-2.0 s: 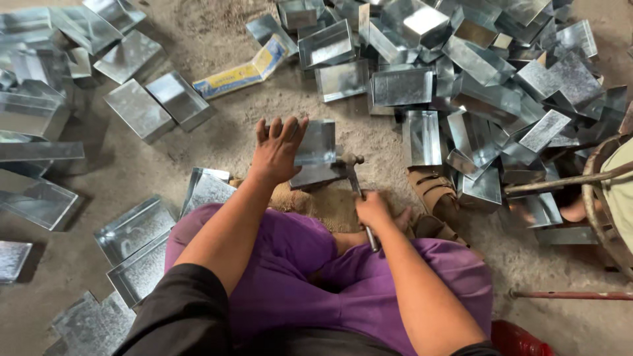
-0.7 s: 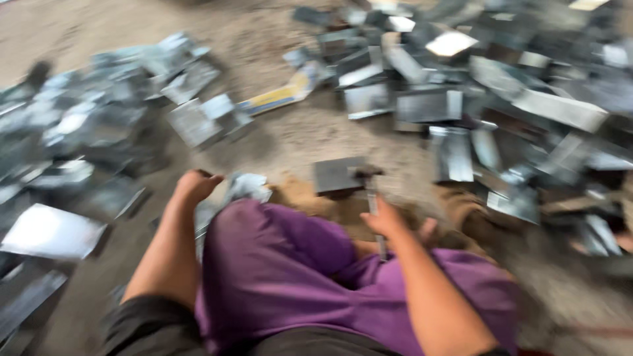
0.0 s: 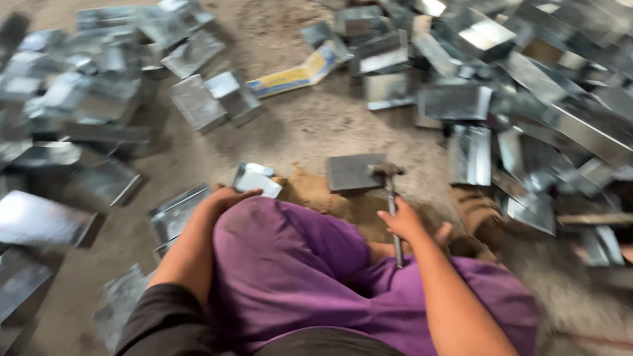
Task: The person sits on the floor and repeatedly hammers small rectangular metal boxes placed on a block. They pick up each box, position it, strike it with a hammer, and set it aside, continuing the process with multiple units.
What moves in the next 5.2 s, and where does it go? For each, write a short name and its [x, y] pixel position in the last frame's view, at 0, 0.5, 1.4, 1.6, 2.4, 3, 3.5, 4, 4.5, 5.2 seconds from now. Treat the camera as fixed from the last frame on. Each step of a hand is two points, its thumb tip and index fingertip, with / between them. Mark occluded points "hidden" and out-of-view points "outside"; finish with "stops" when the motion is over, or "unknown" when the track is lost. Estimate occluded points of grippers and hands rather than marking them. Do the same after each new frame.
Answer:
ball-peen hammer: [392, 203] [383, 199] [385, 202] [384, 199] [432, 176] [404, 174] [397, 178] [576, 204] [427, 170] [397, 186]
rectangular sheet-metal box: [257, 184] [262, 182] [255, 161] [288, 151] [342, 157] [343, 157] [348, 158] [327, 170] [328, 170] [344, 159]
rectangular sheet-metal box: hidden [241, 165] [190, 170] [201, 163] [223, 173] stops
left hand: [260, 191]/[239, 200] [244, 190]/[228, 181] [255, 173]/[238, 152] [279, 173]/[267, 151] [338, 189]/[332, 133] [335, 189]/[334, 136] [335, 187]/[337, 136] [331, 168]/[314, 148] [332, 168]/[315, 146] [341, 188]/[332, 131]
right hand: [378, 212]/[390, 199] [372, 209]/[381, 194] [373, 207]/[383, 197] [375, 201]/[379, 205] [424, 189]/[433, 178] [403, 190]/[406, 179] [401, 194]/[404, 181] [496, 208]/[506, 201] [416, 189]/[426, 169] [399, 208]/[400, 201]

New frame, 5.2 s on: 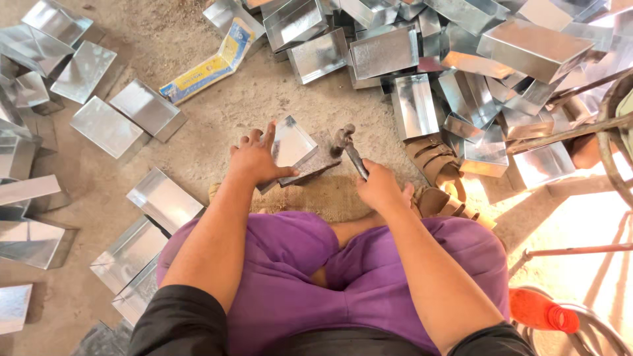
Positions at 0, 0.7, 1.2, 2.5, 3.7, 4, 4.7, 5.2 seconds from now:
ball-peen hammer: [354, 158] [360, 155] [536, 164] [381, 153] [326, 61] [306, 114] [394, 157] [390, 159]
rectangular sheet-metal box: [287, 150] [296, 144] [298, 140] [279, 143] [318, 137] [315, 139] [312, 150] [301, 172]
left hand: [297, 177]/[271, 119] [278, 131]/[278, 122] [282, 131]/[289, 121] [286, 130]/[288, 122] [293, 135]/[288, 116] [293, 134]/[289, 119] [296, 139]/[286, 127] [295, 152]/[304, 142]
right hand: [362, 180]/[361, 172] [363, 173]/[363, 160] [479, 182]/[482, 147] [377, 167]/[379, 172] [330, 103]/[336, 98] [315, 124]/[322, 116] [390, 159]/[386, 166] [383, 159]/[381, 166]

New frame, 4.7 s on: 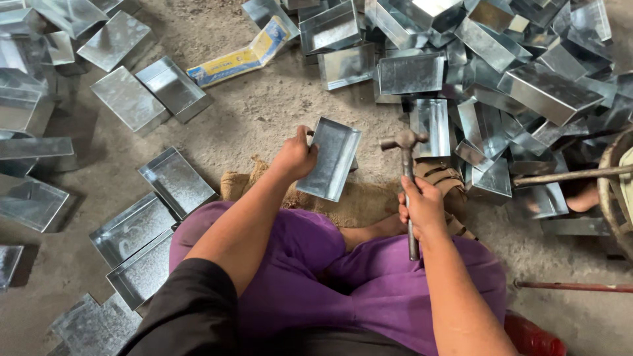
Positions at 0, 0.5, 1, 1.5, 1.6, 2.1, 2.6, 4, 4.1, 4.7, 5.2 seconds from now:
ball-peen hammer: [408, 178] [405, 179] [397, 182] [394, 184] [398, 174] [581, 215] [450, 151] [394, 125] [402, 143] [395, 171] [375, 179]
rectangular sheet-metal box: [328, 158] [314, 177] [314, 158] [314, 156] [311, 149] [309, 151] [308, 154] [339, 153] [340, 151] [307, 162] [311, 156]
left hand: [315, 145]/[308, 132] [312, 157]/[322, 149] [285, 160]/[296, 142] [307, 139]/[319, 133] [311, 141]/[319, 134] [311, 144]/[318, 139] [310, 146]/[317, 140] [317, 147]/[315, 135] [317, 147]/[313, 132] [307, 143]/[306, 143] [310, 189]/[304, 129]
right hand: [404, 179]/[399, 185] [398, 178]/[395, 185] [389, 184]/[388, 192] [385, 186]/[386, 196] [388, 184]/[389, 192] [520, 204]/[509, 201] [424, 179]/[429, 166] [389, 154]/[394, 142] [398, 169]/[403, 161] [390, 185]/[392, 175] [378, 189]/[380, 181]

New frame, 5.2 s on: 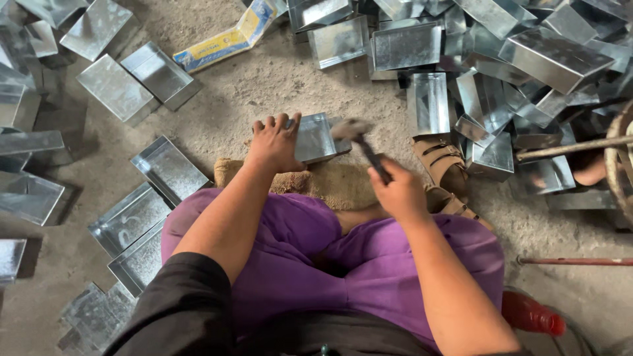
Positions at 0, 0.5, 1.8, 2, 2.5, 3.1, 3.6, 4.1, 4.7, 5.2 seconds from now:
ball-peen hammer: [370, 158] [358, 160] [362, 156] [374, 153] [382, 157] [391, 152] [398, 155] [398, 156] [343, 160] [355, 158]
rectangular sheet-metal box: [305, 139] [305, 137] [288, 154] [292, 157] [318, 124] [319, 121] [307, 139] [307, 126] [309, 119] [305, 121]
left hand: [305, 173]/[296, 111] [302, 171]/[293, 111] [297, 152]/[277, 129] [300, 160]/[278, 122] [318, 162]/[289, 102] [322, 158]/[292, 98] [309, 174]/[297, 114] [293, 137]/[270, 113] [287, 125]/[284, 127] [284, 128]/[280, 130]
right hand: [373, 168]/[375, 160] [365, 175]/[370, 161] [369, 174]/[374, 167] [372, 172]/[377, 170] [377, 169]/[374, 171] [385, 166]/[384, 166] [387, 160]/[387, 165] [386, 161]/[387, 165] [350, 179]/[354, 171] [356, 175]/[362, 169]

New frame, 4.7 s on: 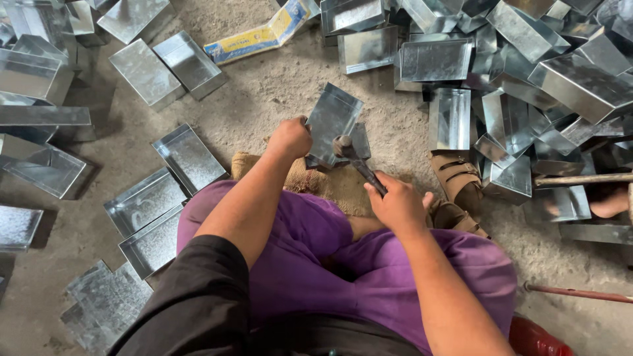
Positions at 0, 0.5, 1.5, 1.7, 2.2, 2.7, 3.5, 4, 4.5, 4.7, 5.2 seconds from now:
ball-peen hammer: [363, 168] [374, 167] [392, 160] [394, 158] [394, 167] [357, 175] [356, 178] [375, 177] [376, 166] [375, 166] [368, 169]
rectangular sheet-metal box: [331, 123] [327, 124] [325, 137] [327, 138] [323, 142] [330, 156] hidden hidden hidden hidden hidden
rectangular sheet-metal box: [154, 242] [154, 242] [154, 242] [154, 242] [154, 242] [154, 242] [154, 242] [154, 242] [141, 253] [138, 258] [153, 259]
left hand: [309, 126]/[305, 127] [306, 128]/[301, 130] [324, 172]/[314, 109] [323, 170]/[314, 111] [319, 173]/[309, 114] [319, 194]/[312, 125] [416, 148]/[424, 99] [172, 184]/[156, 186] [181, 198]/[173, 197] [176, 196]/[169, 197] [161, 240]/[159, 230]
right hand: [368, 187]/[372, 180] [373, 185]/[379, 179] [391, 177]/[395, 174] [392, 179]/[396, 174] [389, 178]/[389, 184] [353, 195]/[360, 181] [348, 199]/[361, 178] [366, 193]/[373, 179] [364, 182]/[368, 178] [364, 184]/[368, 177] [364, 184]/[362, 178]

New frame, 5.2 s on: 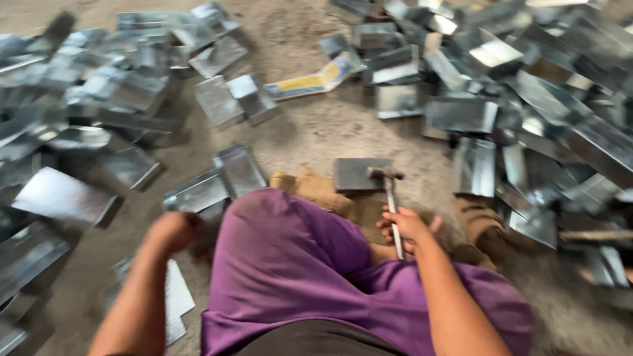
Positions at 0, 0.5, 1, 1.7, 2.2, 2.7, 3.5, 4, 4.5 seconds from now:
ball-peen hammer: [392, 203] [428, 170] [429, 176] [389, 186] [569, 256] [431, 176] [403, 180] [508, 182] [442, 173]
rectangular sheet-metal box: [198, 237] [350, 162] [364, 146] [361, 145] [343, 156] [344, 155] [350, 158] [370, 133] [370, 131]
left hand: [200, 234]/[201, 226] [338, 174]/[342, 172] [348, 189]/[349, 135] [344, 185]/[348, 137] [344, 164]/[327, 148] [347, 166]/[332, 148] [348, 169]/[336, 146] [362, 178]/[348, 127] [363, 177]/[347, 125]
right hand: [387, 215]/[385, 211] [409, 198]/[415, 193] [419, 187]/[423, 193] [392, 198]/[401, 202] [531, 258]/[504, 221] [427, 190]/[416, 204] [408, 193]/[407, 206] [495, 209]/[467, 205] [443, 183]/[429, 203]

